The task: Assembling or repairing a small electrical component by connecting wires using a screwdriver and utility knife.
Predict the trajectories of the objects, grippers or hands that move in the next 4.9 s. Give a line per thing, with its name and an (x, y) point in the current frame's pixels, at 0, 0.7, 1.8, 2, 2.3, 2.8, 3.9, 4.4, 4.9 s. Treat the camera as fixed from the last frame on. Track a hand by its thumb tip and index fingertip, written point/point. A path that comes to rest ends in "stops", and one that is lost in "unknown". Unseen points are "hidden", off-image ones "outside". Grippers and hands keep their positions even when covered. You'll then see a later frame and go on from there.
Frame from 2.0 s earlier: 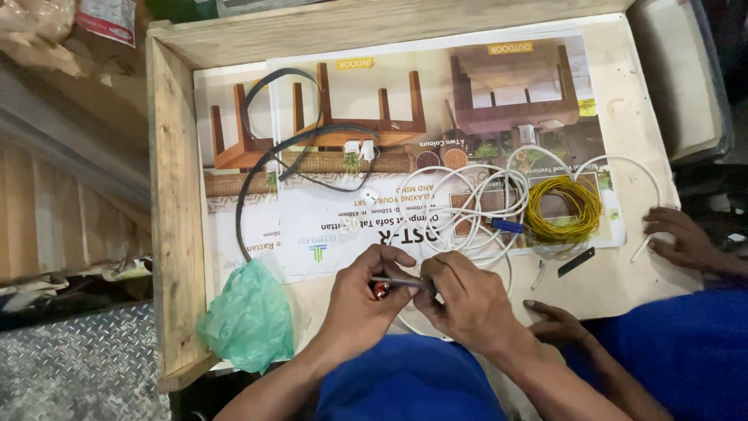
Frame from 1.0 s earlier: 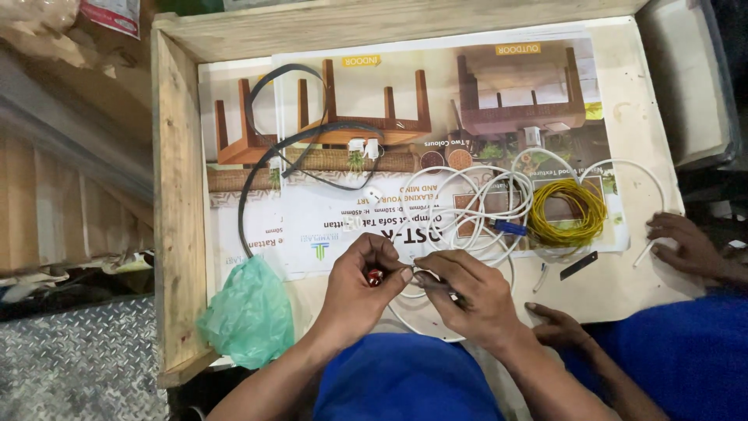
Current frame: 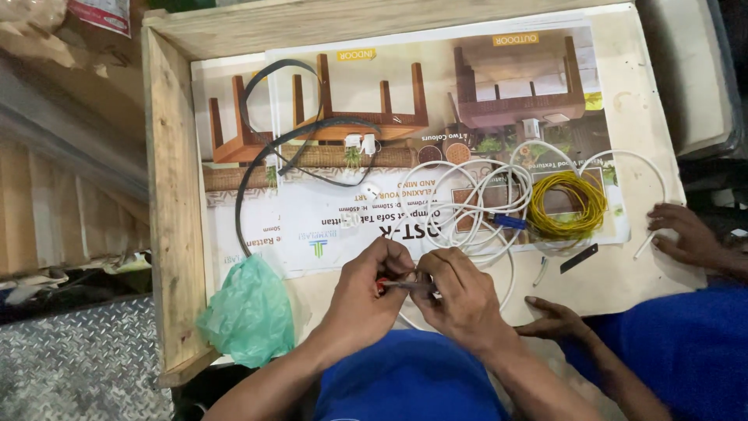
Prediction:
small red toggle switch: (381, 285) (354, 286) (358, 293) (359, 300) (359, 314) hidden (352, 325) (366, 341) (353, 331)
slim silver utility knife: (411, 285) (514, 213) (421, 273) stops
tangled white cable: (473, 213) (470, 210) (469, 217) (472, 218) (481, 230) (474, 239) (478, 243) (490, 236) (504, 233)
left hand: (398, 289)/(408, 267) (384, 283)/(371, 265) (394, 297)/(389, 275) (393, 305)/(396, 292) (396, 319)/(387, 289) (388, 343)/(396, 327) (389, 336)/(382, 299) (385, 351)/(398, 335) (385, 343)/(384, 311)
right hand: (418, 281)/(421, 259) (499, 210)/(508, 220) (415, 297)/(408, 284) (419, 298)/(413, 299) (419, 336)/(419, 286) (412, 319)/(416, 328) (412, 348)/(407, 328) (413, 338)/(412, 343) (414, 358)/(412, 351)

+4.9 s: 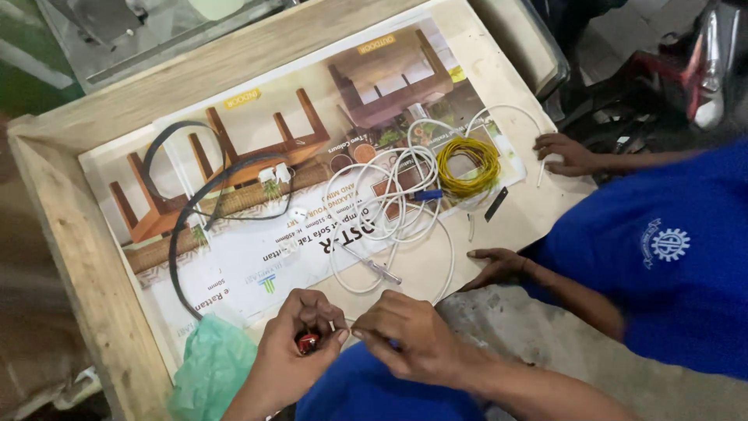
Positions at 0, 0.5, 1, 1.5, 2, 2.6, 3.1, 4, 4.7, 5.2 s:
small red toggle switch: (306, 341) (308, 323) (314, 332) (301, 324) (301, 302) (324, 289) (330, 270) (318, 262) (331, 288) (326, 288)
tangled white cable: (400, 201) (374, 200) (370, 197) (371, 201) (372, 204) (371, 210) (371, 219) (377, 214) (370, 221) (371, 220)
left hand: (341, 340)/(329, 311) (340, 321)/(326, 291) (333, 331)/(335, 311) (337, 324)/(326, 293) (329, 299)/(322, 280) (313, 287)/(315, 267) (321, 271)/(314, 248) (300, 268)/(314, 248) (329, 290)/(327, 267) (338, 301)/(323, 272)
right hand: (364, 337)/(358, 331) (369, 323)/(357, 286) (381, 310)/(375, 309) (364, 311)/(353, 303) (366, 292)/(364, 290) (362, 273)/(351, 282) (348, 272)/(337, 280) (337, 291)/(330, 290) (339, 274)/(328, 279) (334, 284)/(330, 288)

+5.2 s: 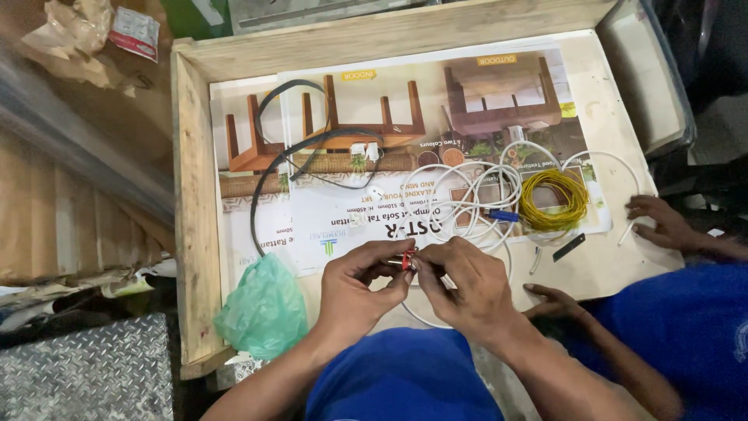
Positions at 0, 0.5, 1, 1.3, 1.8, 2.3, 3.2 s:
left hand: (413, 276)/(410, 245) (412, 285)/(412, 247) (411, 281)/(403, 244) (412, 280)/(408, 252) (412, 281)/(418, 260) (420, 293)/(430, 264) (425, 303)/(430, 271)
right hand: (422, 256)/(420, 258) (424, 278)/(423, 257) (419, 279)/(419, 264) (423, 280)/(423, 269) (426, 279)/(423, 279) (435, 283)/(434, 292) (439, 294)/(438, 303)

